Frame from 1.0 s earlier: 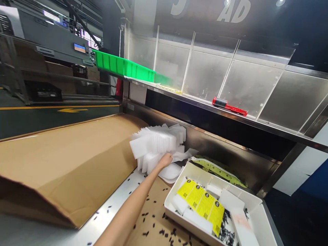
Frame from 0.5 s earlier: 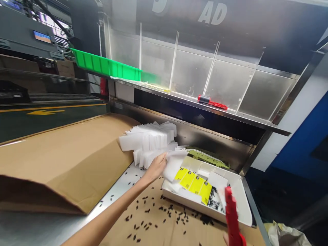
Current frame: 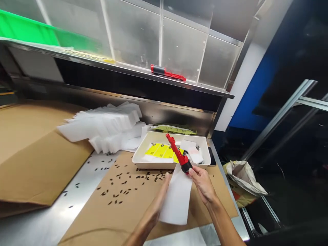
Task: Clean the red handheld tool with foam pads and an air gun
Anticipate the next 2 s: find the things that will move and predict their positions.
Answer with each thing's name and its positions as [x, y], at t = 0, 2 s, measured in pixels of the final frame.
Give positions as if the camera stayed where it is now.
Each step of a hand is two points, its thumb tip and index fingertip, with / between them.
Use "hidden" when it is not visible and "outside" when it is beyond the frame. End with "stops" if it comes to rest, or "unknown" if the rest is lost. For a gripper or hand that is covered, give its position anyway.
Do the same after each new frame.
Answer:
red and black tool housing: [179, 154] [247, 202]
white foam sleeve: [177, 196] [226, 169]
left hand: [174, 173]/[182, 183] [237, 187]/[235, 186]
right hand: [188, 169]/[184, 169] [244, 210]/[247, 197]

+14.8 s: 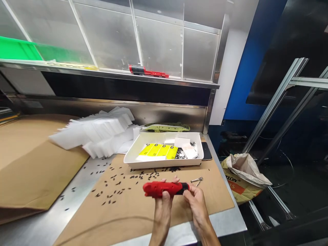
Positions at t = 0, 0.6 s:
red and black tool housing: [167, 189] [156, 187]
left hand: [165, 191]/[161, 180] [155, 185]/[154, 174]

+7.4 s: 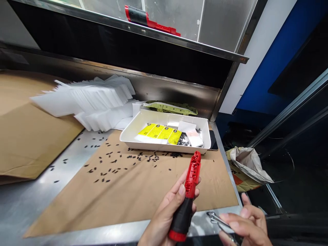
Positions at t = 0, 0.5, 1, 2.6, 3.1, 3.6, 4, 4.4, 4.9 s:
red and black tool housing: [188, 195] [187, 196] [186, 195] [174, 175] [171, 178] [170, 178] [172, 177] [174, 173] [167, 180]
pink-stained white sponge pad: [195, 139] [195, 139] [195, 139] [190, 130] [185, 163] [180, 161] [171, 175] [184, 159] [169, 175]
left hand: [189, 186]/[191, 174] [187, 186]/[190, 175] [186, 184]/[187, 174] [166, 187]/[170, 175] [163, 185]/[154, 167] [164, 185]/[152, 167] [163, 184]/[152, 166] [163, 183]/[153, 165] [159, 185]/[150, 163]

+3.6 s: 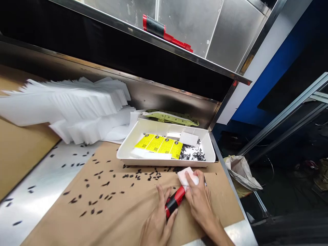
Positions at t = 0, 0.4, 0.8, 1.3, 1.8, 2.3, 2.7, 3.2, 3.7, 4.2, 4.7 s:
red and black tool housing: [177, 198] [180, 197] [180, 193] [174, 202] [174, 205] [177, 203] [175, 205] [175, 208] [175, 211] [179, 205] [179, 205]
pink-stained white sponge pad: [188, 178] [179, 195] [192, 176] [178, 196] [183, 192] [175, 203] [183, 194] [187, 196] [185, 195] [194, 184] [198, 190]
left hand: [169, 208]/[156, 187] [169, 207]/[156, 186] [169, 206]/[156, 185] [166, 209]/[154, 183] [163, 213]/[150, 187] [165, 217]/[161, 192] [165, 216]/[158, 189] [164, 216]/[159, 190] [166, 218]/[160, 190] [164, 217]/[157, 190] [169, 216]/[170, 198]
right hand: [186, 197]/[181, 180] [185, 198]/[181, 179] [188, 195]/[188, 175] [187, 198]/[186, 177] [186, 200]/[185, 179] [179, 214]/[178, 189] [188, 203]/[187, 182] [192, 200]/[190, 181] [189, 204]/[185, 184] [193, 200]/[189, 182] [196, 199]/[195, 183]

